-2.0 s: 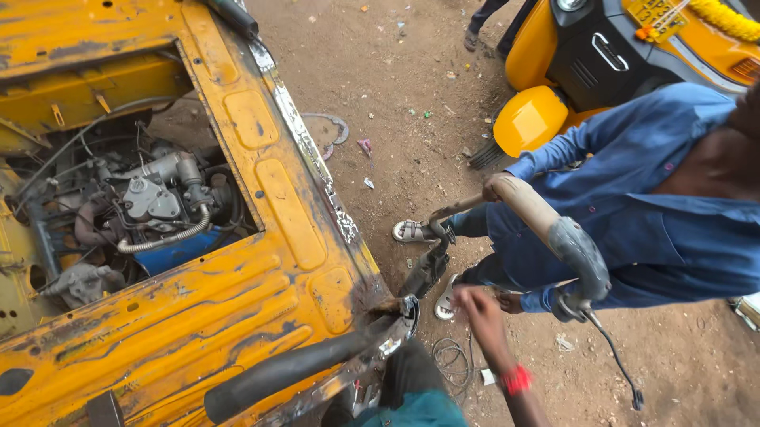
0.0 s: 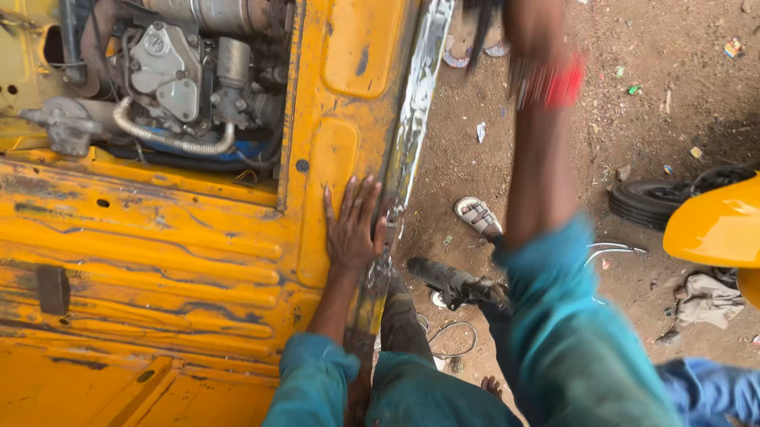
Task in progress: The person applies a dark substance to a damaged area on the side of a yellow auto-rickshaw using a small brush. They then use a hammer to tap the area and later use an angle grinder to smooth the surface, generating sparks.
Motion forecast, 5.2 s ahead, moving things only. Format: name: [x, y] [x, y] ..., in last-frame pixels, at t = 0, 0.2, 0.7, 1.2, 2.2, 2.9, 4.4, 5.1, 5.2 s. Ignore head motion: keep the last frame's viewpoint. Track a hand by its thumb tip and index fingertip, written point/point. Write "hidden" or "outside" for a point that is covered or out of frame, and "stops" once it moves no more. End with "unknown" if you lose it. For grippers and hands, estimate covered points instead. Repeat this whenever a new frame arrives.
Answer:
green and grey angle grinder: hidden [589, 64] outside hidden outside outside [245, 371] [240, 364] [243, 363]
left hand: [381, 216]/[376, 181] [402, 197]/[403, 157] [184, 321]/[189, 247] outside/[15, 332] outside outside [245, 315]/[251, 304] [256, 324]/[284, 306] [256, 323]/[286, 306]

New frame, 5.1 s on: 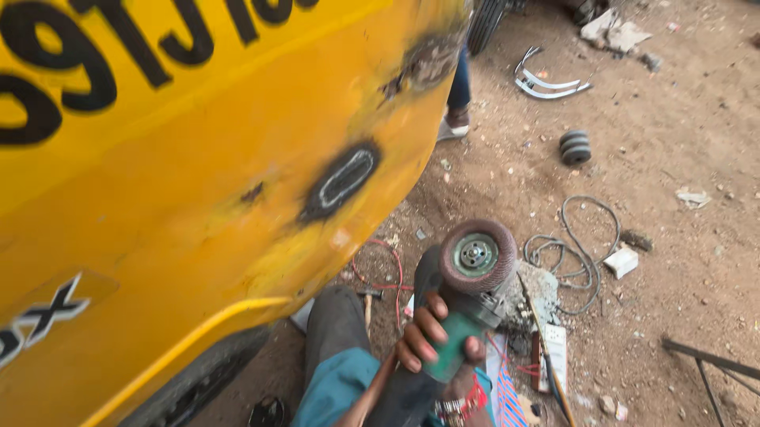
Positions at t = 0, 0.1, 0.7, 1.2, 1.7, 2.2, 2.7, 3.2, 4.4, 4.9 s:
green and grey angle grinder: [461, 318] [461, 312] [409, 294] [366, 282] [386, 273] [381, 280] [396, 269] [398, 268] [392, 267] [386, 265]
left hand: [404, 410]/[400, 338] [403, 410]/[403, 340] [398, 393]/[381, 321] [384, 354]/[338, 293] [395, 347]/[357, 296] [411, 343]/[363, 291] [428, 343]/[385, 289] [435, 343]/[403, 289] [419, 360]/[403, 313] [413, 361]/[394, 310]
right hand: [476, 345]/[441, 310] [474, 335]/[447, 308] [391, 319]/[389, 289] [349, 310]/[350, 285] [363, 300]/[363, 273] [367, 306]/[365, 275] [376, 296]/[378, 266] [375, 287]/[378, 265] [376, 298]/[375, 270] [368, 296]/[367, 272]

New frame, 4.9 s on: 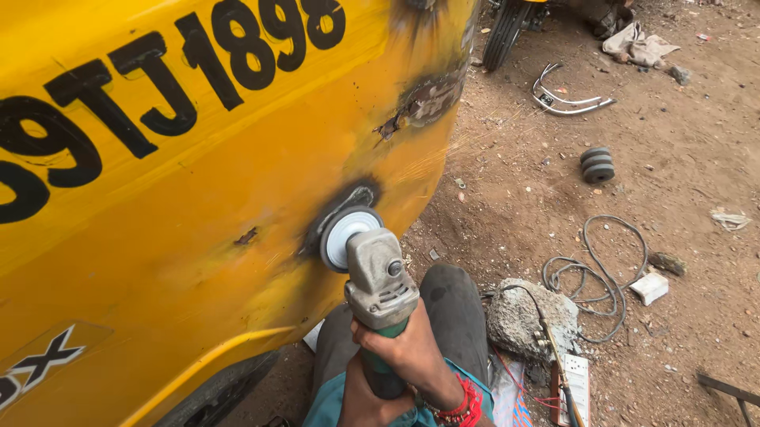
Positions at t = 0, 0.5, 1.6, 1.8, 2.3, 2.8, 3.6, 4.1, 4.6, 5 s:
green and grey angle grinder: [380, 298] [377, 305] [380, 291] [370, 300] [381, 286] [373, 295] [389, 272] [391, 269] [385, 278] [384, 278]
left hand: [411, 396]/[392, 341] [415, 398]/[399, 342] [417, 362]/[398, 328] [415, 357]/[398, 328] [413, 352]/[400, 322] [415, 352]/[399, 318] [419, 348]/[405, 309] [414, 350]/[396, 310] [416, 346]/[404, 312] [416, 347]/[403, 313]
right hand: [357, 335]/[357, 308] [354, 334]/[359, 312] [352, 321]/[367, 289] [349, 325]/[364, 291] [349, 316]/[368, 285] [347, 317]/[369, 287] [355, 296]/[376, 275] [357, 298]/[372, 280] [356, 300]/[375, 276] [356, 300]/[377, 275]

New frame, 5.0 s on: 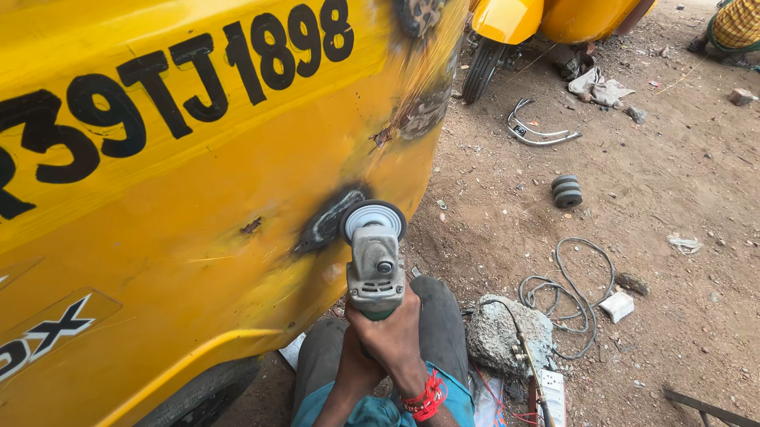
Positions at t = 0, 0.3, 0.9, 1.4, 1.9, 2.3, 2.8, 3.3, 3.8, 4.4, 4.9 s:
green and grey angle grinder: [375, 280] [379, 280] [380, 281] [379, 283] [373, 286] [369, 291] [366, 294] [375, 287] stops
left hand: [405, 349]/[393, 317] [405, 351]/[392, 318] [403, 355]/[390, 321] [403, 357]/[391, 323] [405, 359]/[391, 329] [404, 366]/[387, 330] [406, 373]/[389, 334] [407, 374]/[380, 325] [402, 368]/[379, 323] stops
right hand: [350, 298]/[370, 274] [350, 298]/[370, 276] [351, 301]/[365, 284] [349, 303]/[363, 283] [347, 309]/[362, 286] [342, 314]/[356, 293] [341, 319]/[351, 299] [346, 311]/[354, 298] stops

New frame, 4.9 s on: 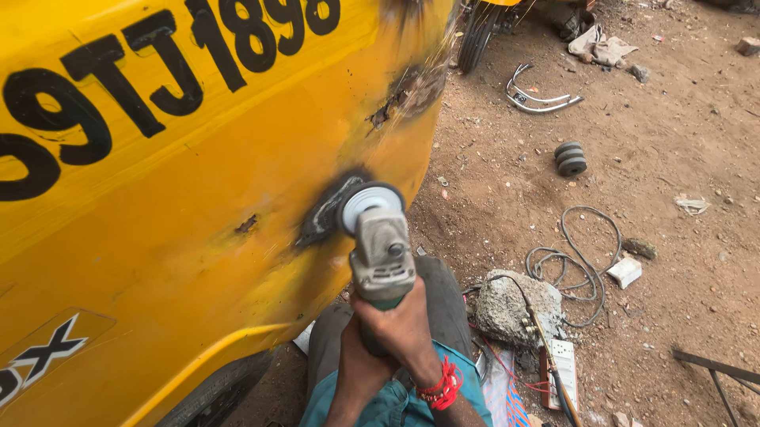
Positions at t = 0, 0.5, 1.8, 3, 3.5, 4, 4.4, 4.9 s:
green and grey angle grinder: [382, 268] [379, 267] [395, 249] [400, 235] [395, 237] [387, 248] stops
left hand: [410, 347]/[389, 307] [409, 338]/[386, 298] [421, 321]/[394, 275] [416, 318]/[388, 265] [412, 322]/[385, 269] [408, 322]/[379, 270] [406, 328]/[383, 280] [405, 329]/[382, 281]
right hand: [352, 296]/[359, 279] [351, 293]/[358, 275] [366, 270]/[374, 261] [364, 256]/[372, 251] [360, 261]/[369, 256] [355, 267]/[365, 256] [354, 271]/[363, 264] [353, 272]/[361, 263]

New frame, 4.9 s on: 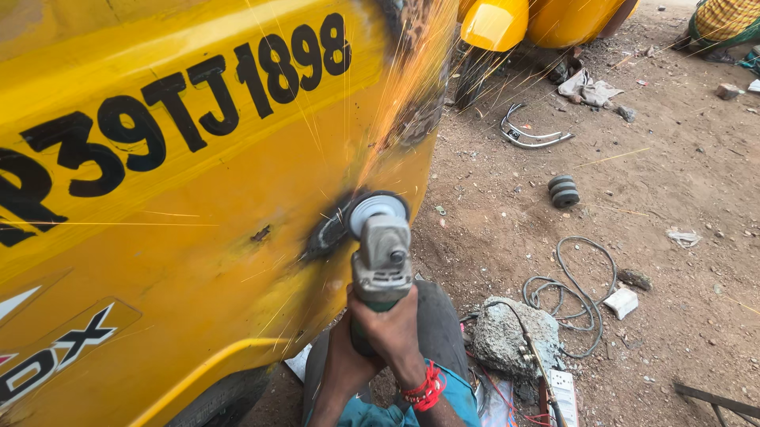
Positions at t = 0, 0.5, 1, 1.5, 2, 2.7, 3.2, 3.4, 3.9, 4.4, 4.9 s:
green and grey angle grinder: [382, 270] [370, 279] [375, 277] [369, 291] [378, 287] [385, 277] [390, 273] [390, 272] [392, 270] [390, 272] [395, 267]
left hand: [397, 350]/[375, 303] [391, 350]/[373, 305] [391, 357]/[370, 309] [392, 359]/[375, 318] [397, 360]/[376, 319] [401, 344]/[383, 302] stops
right hand: [348, 292]/[356, 284] [340, 298]/[348, 287] [338, 300]/[345, 294] [339, 308]/[348, 301] [349, 309]/[355, 300] [357, 293]/[364, 283] [360, 292]/[367, 284] [360, 293]/[366, 286] [362, 291]/[368, 283] [360, 288]/[368, 281] [361, 285]/[368, 278]

